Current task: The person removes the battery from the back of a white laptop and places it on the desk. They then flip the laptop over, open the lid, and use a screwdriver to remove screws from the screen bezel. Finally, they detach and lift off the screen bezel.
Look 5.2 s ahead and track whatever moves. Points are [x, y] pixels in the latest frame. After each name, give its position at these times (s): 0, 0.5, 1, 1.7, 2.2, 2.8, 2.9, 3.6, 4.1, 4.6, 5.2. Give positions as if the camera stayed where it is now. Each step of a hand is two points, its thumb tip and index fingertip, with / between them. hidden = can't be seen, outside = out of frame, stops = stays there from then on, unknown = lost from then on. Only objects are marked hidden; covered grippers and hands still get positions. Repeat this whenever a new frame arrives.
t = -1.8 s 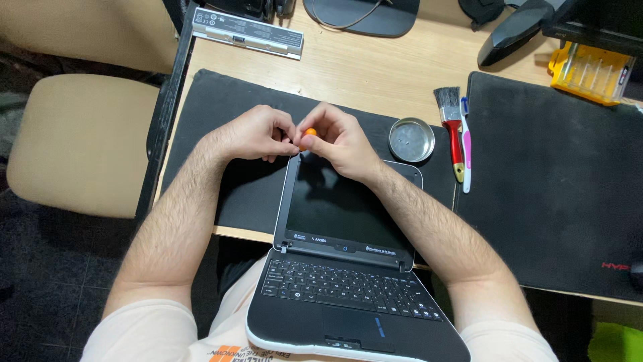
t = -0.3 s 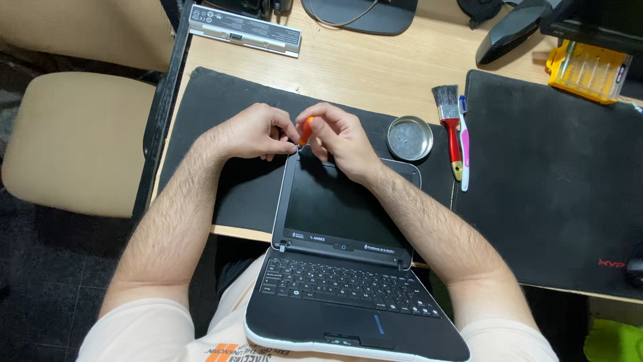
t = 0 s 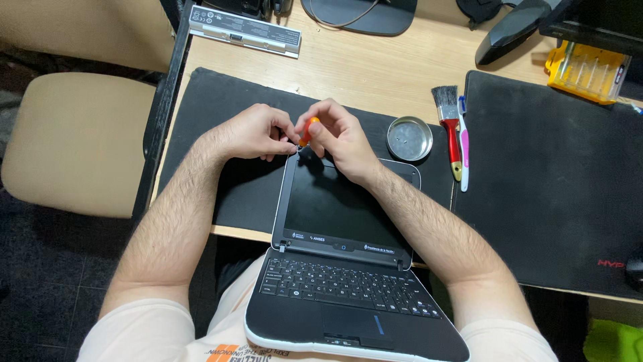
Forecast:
orange and red screwdriver: [308, 131] [307, 129] [310, 131] [311, 128] [347, 118] [471, 110] [469, 110] [332, 191] [297, 215] [295, 229] [284, 247]
right hand: [311, 122]/[304, 114] [320, 113]/[296, 105] [314, 120]/[308, 112] [304, 127]/[304, 115] [364, 100]/[354, 97] [451, 114]/[457, 109] [448, 117]/[455, 111] [321, 203]/[327, 182] [287, 233]/[290, 212] [287, 242]/[284, 234] [289, 254]/[275, 247]

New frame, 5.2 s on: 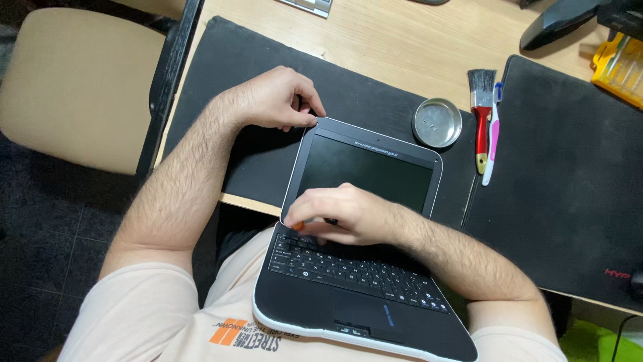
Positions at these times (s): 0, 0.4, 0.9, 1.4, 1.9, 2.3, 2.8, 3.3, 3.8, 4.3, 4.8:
orange and red screwdriver: [298, 224] [300, 218] [308, 211] [308, 212] [305, 217] [313, 216] [305, 222] [300, 221] [306, 222] [304, 218] [307, 213]
right hand: [303, 232]/[289, 224] [305, 219]/[284, 219] [306, 216]/[297, 213] [307, 219]/[295, 217] [307, 219]/[290, 222] [308, 229]/[313, 211] [304, 226]/[293, 228] [308, 218]/[280, 220] [308, 243]/[302, 219] [306, 218]/[292, 223] [311, 216]/[290, 204]

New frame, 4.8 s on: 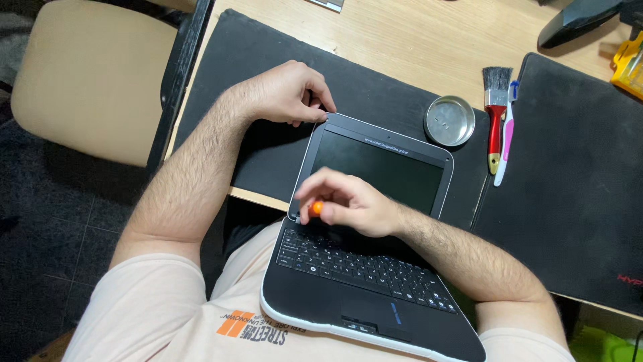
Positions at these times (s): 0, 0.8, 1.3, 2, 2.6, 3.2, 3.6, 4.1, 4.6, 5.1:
orange and red screwdriver: [316, 208] [313, 208] [312, 198] [421, 130] [503, 102] [517, 109] [463, 218] [453, 238] [452, 238] [440, 252]
right hand: [320, 211]/[299, 198] [316, 216]/[307, 204] [320, 189]/[300, 191] [456, 112]/[430, 104] [479, 105]/[480, 100] [486, 113]/[493, 108] [441, 223]/[477, 198] [434, 242]/[460, 222] [433, 242]/[460, 223] [425, 257]/[439, 241]

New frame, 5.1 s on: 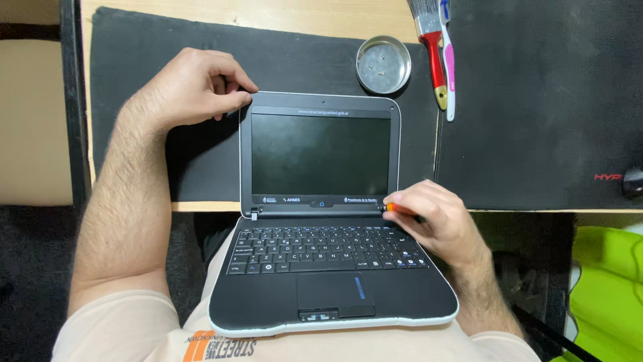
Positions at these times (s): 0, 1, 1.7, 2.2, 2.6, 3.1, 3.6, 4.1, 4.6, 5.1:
orange and red screwdriver: [400, 209] [406, 214] [403, 216] [403, 217] [403, 215] [404, 211] [406, 213] [405, 204] [417, 192] [447, 70]
right hand: [388, 218]/[394, 199] [414, 234]/[415, 213] [420, 221]/[408, 209] [414, 230]/[407, 218] [414, 226]/[399, 218] [421, 213]/[393, 207] [421, 222]/[415, 203] [430, 200]/[400, 203] [440, 190]/[421, 182] [419, 80]/[437, 60]

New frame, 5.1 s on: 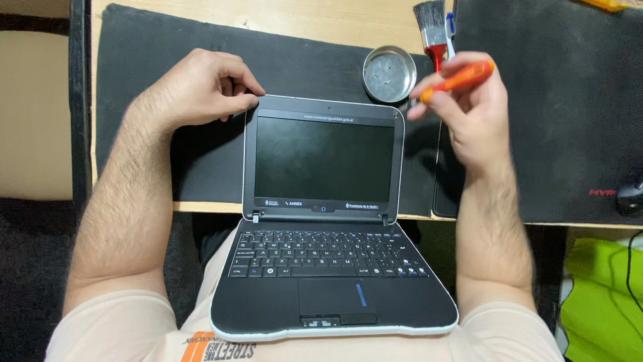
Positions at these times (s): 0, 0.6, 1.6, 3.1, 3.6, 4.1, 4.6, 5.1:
orange and red screwdriver: [456, 81] [462, 52] [428, 60] [445, 87] [440, 89] [432, 88] [446, 81] [449, 115]
left hand: [252, 101]/[258, 102] [257, 93]/[258, 98] [273, 98]/[271, 97] [334, 107]/[349, 103] [336, 112]/[347, 105] [337, 111]/[347, 103] [335, 114]/[351, 102] [336, 118]/[341, 102]
right hand: [428, 91]/[447, 72] [443, 52]/[442, 58] [399, 78]/[413, 68] [415, 94]/[469, 51] [410, 99]/[462, 56] [406, 99]/[438, 64] [415, 96]/[460, 47] [417, 119]/[468, 87]

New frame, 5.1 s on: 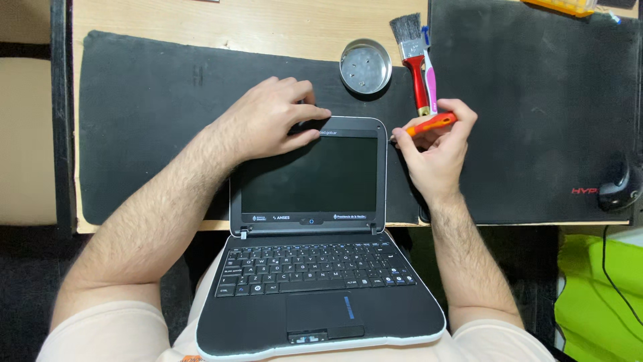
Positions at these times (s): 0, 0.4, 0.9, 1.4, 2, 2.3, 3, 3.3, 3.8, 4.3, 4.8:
orange and red screwdriver: [428, 125] [429, 129] [427, 132] [426, 132] [412, 137] [414, 138] [430, 149] [417, 149] [411, 151] [443, 165] [440, 163]
right hand: [398, 129]/[444, 98] [397, 132]/[442, 107] [395, 132]/[440, 108] [395, 136]/[436, 116] [391, 140]/[417, 119] [391, 144]/[418, 125] [401, 149]/[423, 146] [401, 150]/[405, 143] [408, 152]/[409, 148] [429, 164]/[451, 153] [430, 158]/[434, 157]

